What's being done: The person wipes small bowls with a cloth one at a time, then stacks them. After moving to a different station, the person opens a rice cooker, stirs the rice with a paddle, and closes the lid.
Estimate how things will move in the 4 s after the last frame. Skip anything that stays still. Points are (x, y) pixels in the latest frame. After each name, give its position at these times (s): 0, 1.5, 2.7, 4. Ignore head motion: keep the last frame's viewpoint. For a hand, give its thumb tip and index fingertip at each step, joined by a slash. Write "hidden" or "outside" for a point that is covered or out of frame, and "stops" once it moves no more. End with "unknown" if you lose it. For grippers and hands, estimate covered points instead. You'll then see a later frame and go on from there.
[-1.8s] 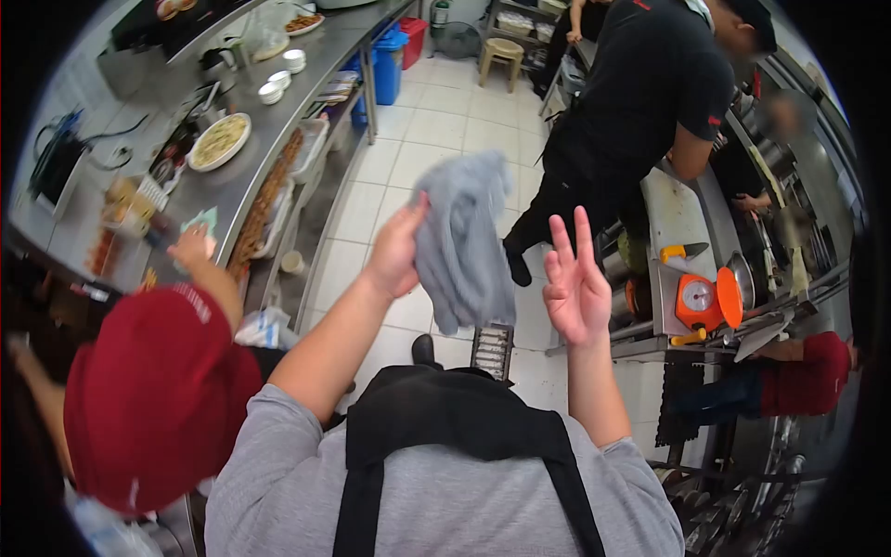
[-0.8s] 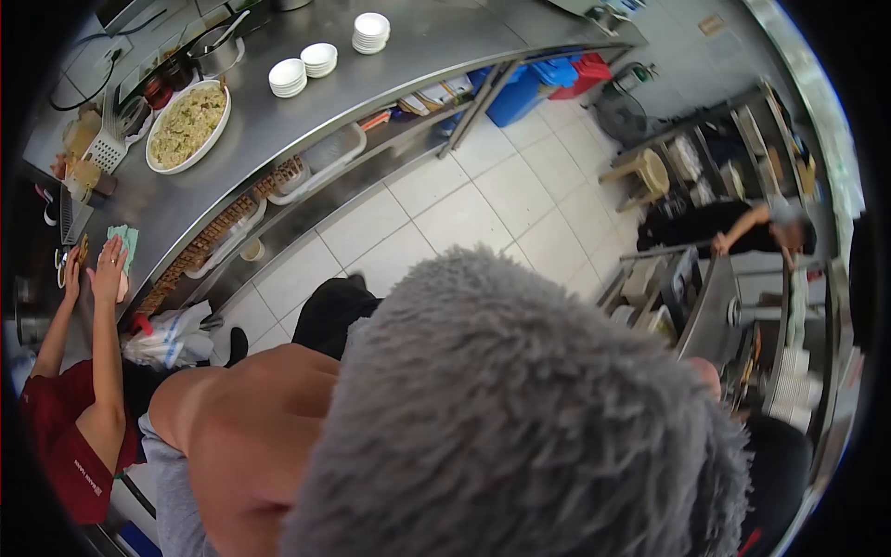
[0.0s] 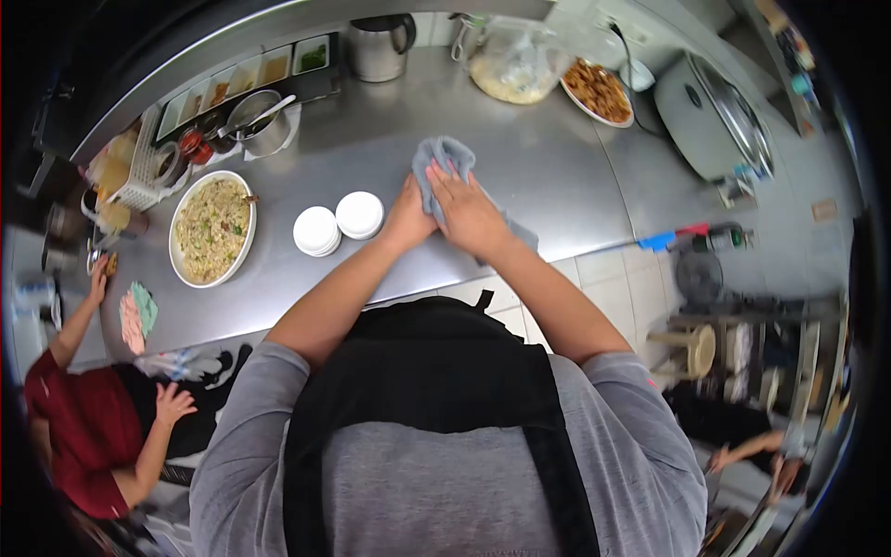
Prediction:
gray cloth: (445, 167) (467, 231) (446, 237) (487, 204)
small white bowl: hidden (453, 184) (441, 177) (453, 241)
left hand: (447, 207)/(433, 155) (470, 214)/(479, 214) (413, 201)/(440, 176) (437, 258)/(441, 253)
right hand: (439, 208)/(434, 171) (466, 241)/(465, 207) (452, 222)/(441, 197) (469, 165)/(480, 147)

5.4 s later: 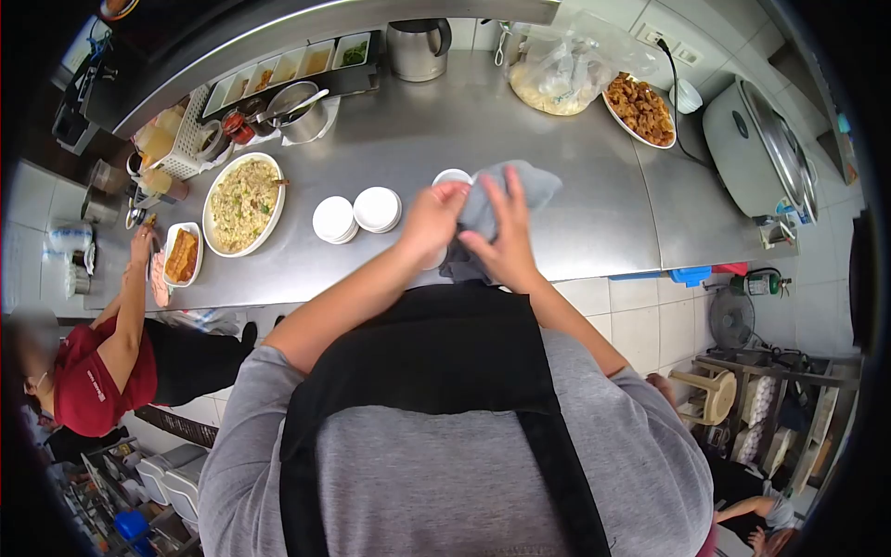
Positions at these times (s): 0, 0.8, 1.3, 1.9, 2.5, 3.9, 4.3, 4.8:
gray cloth: (494, 206) (459, 202) (471, 216) (475, 219) (463, 190) (487, 217) (461, 197) (499, 221)
small white bowl: (451, 180) (451, 180) (451, 189) (443, 210) (433, 236) (433, 236) hidden hidden
small white bowl: hidden hidden hidden (447, 180) (447, 180) (440, 251) stops
left hand: (463, 186)/(474, 189) (418, 246)/(431, 232) (430, 191)/(441, 185) (456, 200)/(467, 206) (417, 219)/(435, 203) (424, 261)/(430, 250) (424, 227)/(431, 205) (437, 211)/(441, 205)
right hand: (479, 210)/(500, 176) (455, 223)/(450, 185) (466, 195)/(471, 185) (478, 162)/(475, 164) (452, 212)/(451, 188) (491, 167)/(503, 149) (450, 221)/(450, 194) (535, 182)/(513, 182)

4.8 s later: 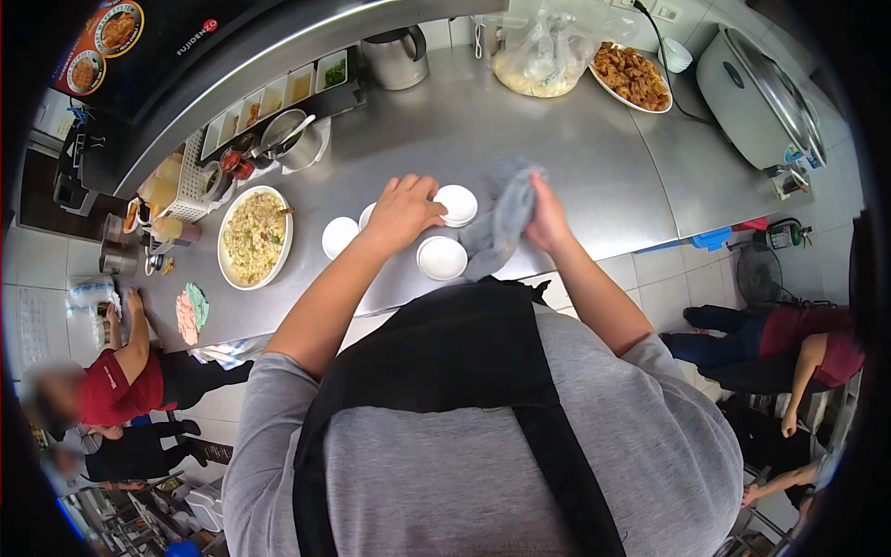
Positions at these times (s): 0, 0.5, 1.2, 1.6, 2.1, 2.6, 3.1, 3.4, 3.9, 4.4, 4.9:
gray cloth: (504, 216) (477, 218) (466, 205) (468, 218) (524, 228) (494, 198) (486, 200) (528, 204) (459, 203) (504, 221) (479, 182)
small white bowl: (455, 205) (446, 211) (429, 223) (439, 244) (438, 243) (438, 243) (438, 243) (438, 243) hidden hidden hidden
small white bowl: hidden hidden hidden (444, 198) (455, 209) (452, 184) (464, 186) (450, 258) (440, 264) stops
small white bowl: hidden hidden hidden hidden hidden (447, 210) (447, 210) (447, 210) (453, 207) (458, 205) (454, 230)
left hand: (440, 217)/(442, 210) (468, 210)/(481, 204) (412, 234)/(427, 215) (420, 261)/(426, 261) (443, 207)/(445, 201) (438, 179)/(446, 181) (454, 184)/(464, 182) (428, 272)/(440, 269) (413, 209)/(422, 193) (434, 214)/(435, 212) (464, 189)/(476, 185)
right hand: (534, 171)/(512, 174) (460, 180)/(466, 160) (455, 232)/(449, 202) (454, 224)/(451, 201) (531, 205)/(539, 183) (480, 191)/(490, 152) (475, 123)/(473, 131) (513, 129)/(513, 135) (456, 226)/(444, 209) (499, 188)/(500, 175) (458, 214)/(460, 182)

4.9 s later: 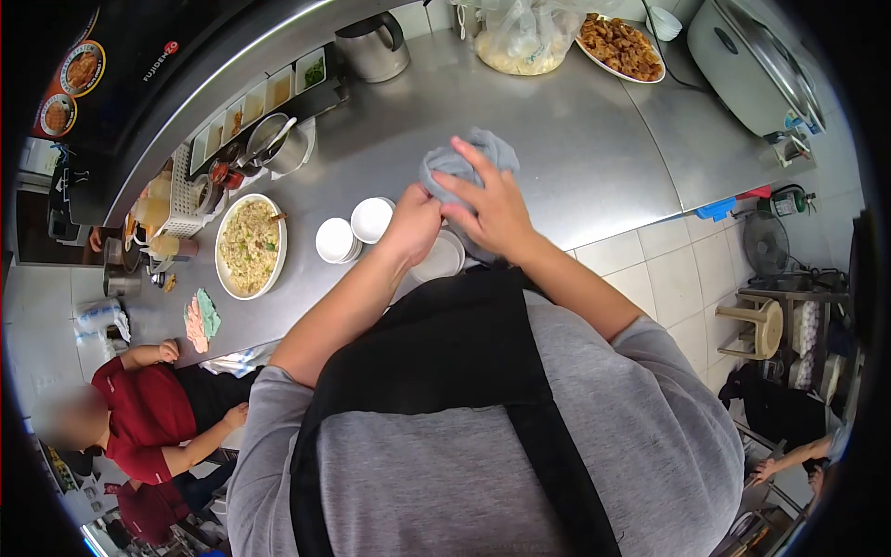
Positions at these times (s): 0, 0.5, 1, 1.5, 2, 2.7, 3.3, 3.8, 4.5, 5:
gray cloth: (468, 170) (499, 207) (468, 196) (479, 208) (475, 188) (502, 163) stops
small white bowl: (447, 221) (445, 249) (436, 255) (436, 255) (436, 255) hidden hidden hidden hidden hidden
stack of small white bowls: hidden hidden hidden hidden hidden (434, 254) (431, 252) (435, 251) (413, 268) (205, 337)
left hand: (451, 178)/(464, 173) (420, 266)/(425, 257) (400, 214)/(412, 193) (422, 204)/(427, 195) (462, 182)/(476, 182) (395, 242)/(406, 237) (385, 252)/(405, 237) (397, 247)/(408, 229) (401, 263)/(403, 246) (200, 352)/(195, 327)
right hand: (447, 206)/(446, 172) (462, 138)/(465, 137) (443, 224)/(437, 213) (455, 183)/(457, 179) (455, 156)/(458, 138) (432, 240)/(433, 242) (429, 229)/(412, 215) (436, 235)/(418, 217) (418, 253)/(412, 238) (390, 158)/(385, 158)

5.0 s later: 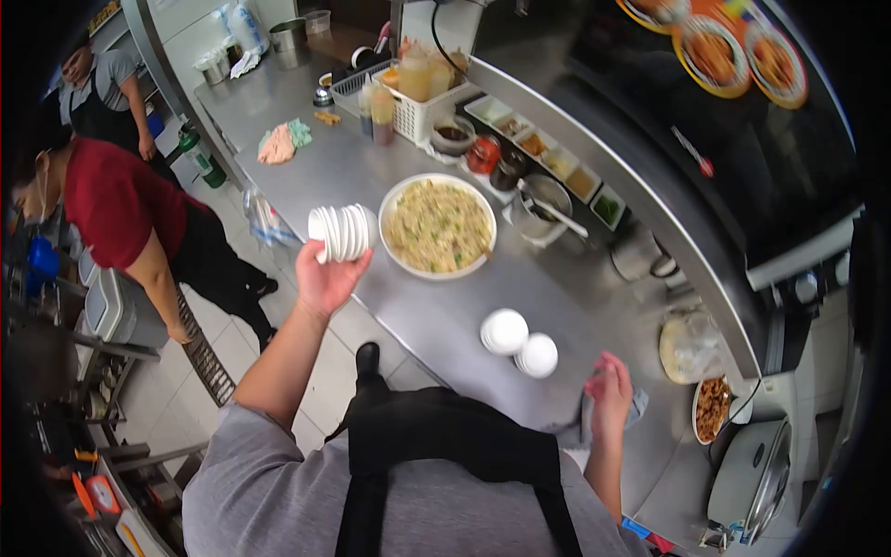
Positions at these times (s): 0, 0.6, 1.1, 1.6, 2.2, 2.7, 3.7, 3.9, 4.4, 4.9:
gray cloth: (601, 415) (601, 415) (601, 415) (610, 401) (556, 351) (537, 377) (567, 399) (558, 403) (532, 380) (516, 390)
stack of small white bowls: (341, 233) (367, 72) (407, 73) hidden hidden hidden hidden hidden hidden hidden
small white bowl: (537, 354) (537, 354) (537, 354) (537, 354) hidden hidden hidden hidden (505, 375) hidden
left hand: (323, 235)/(344, 211) (363, 68)/(363, 68) (406, 73)/(406, 71) (345, 60)/(348, 53) (517, 364)/(537, 325) (518, 364)/(538, 328) (570, 387)/(578, 394) (562, 406)/(563, 413) (489, 397)/(500, 384) (522, 353)/(541, 348)
right hand: (611, 362)/(604, 351) (550, 430)/(568, 419) (557, 419)/(580, 404) (589, 413)/(620, 402) (531, 367)/(543, 345) (523, 375)/(534, 348) (587, 380)/(580, 372) (598, 361)/(581, 369) (531, 367)/(544, 338) (536, 378)/(537, 355)

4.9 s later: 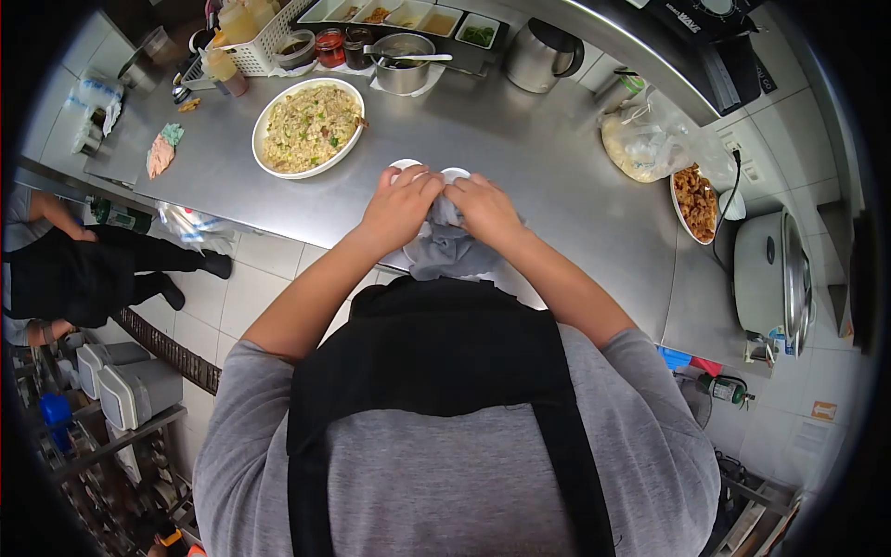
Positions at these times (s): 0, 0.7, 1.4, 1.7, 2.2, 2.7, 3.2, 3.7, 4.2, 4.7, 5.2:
gray cloth: (452, 240) (501, 200) (482, 219) (483, 232) (517, 231) (519, 212) (499, 228) (475, 206) (484, 232) (524, 233) (513, 224)
small white bowl: (454, 177) (445, 211) (438, 240) (442, 239) (442, 239) (442, 239) hidden hidden hidden hidden hidden
small white bowl: hidden (456, 185) (456, 185) (456, 185) (462, 191) (491, 176) (481, 221) (445, 224) (451, 229) stops
small white bowl: hidden hidden hidden hidden hidden hidden (460, 171) (460, 171) (470, 171) (490, 164) (514, 195)
left hand: (425, 194)/(442, 180) (491, 197)/(508, 194) (416, 248)/(434, 232) (420, 201)/(440, 183) (441, 198)/(453, 198) (477, 173)/(484, 173) (473, 213)/(484, 215) (424, 243)/(438, 230) (444, 183)/(455, 178) (477, 166)/(480, 166) (502, 194)/(510, 195)
right hand: (463, 217)/(449, 192) (478, 216)/(490, 180) (455, 215)/(445, 177) (456, 215)/(448, 195) (535, 199)/(533, 192) (511, 212)/(539, 184) (515, 155)/(491, 173) (469, 207)/(459, 176) (475, 211)/(464, 189) (546, 209)/(559, 197) (537, 130)/(522, 155)

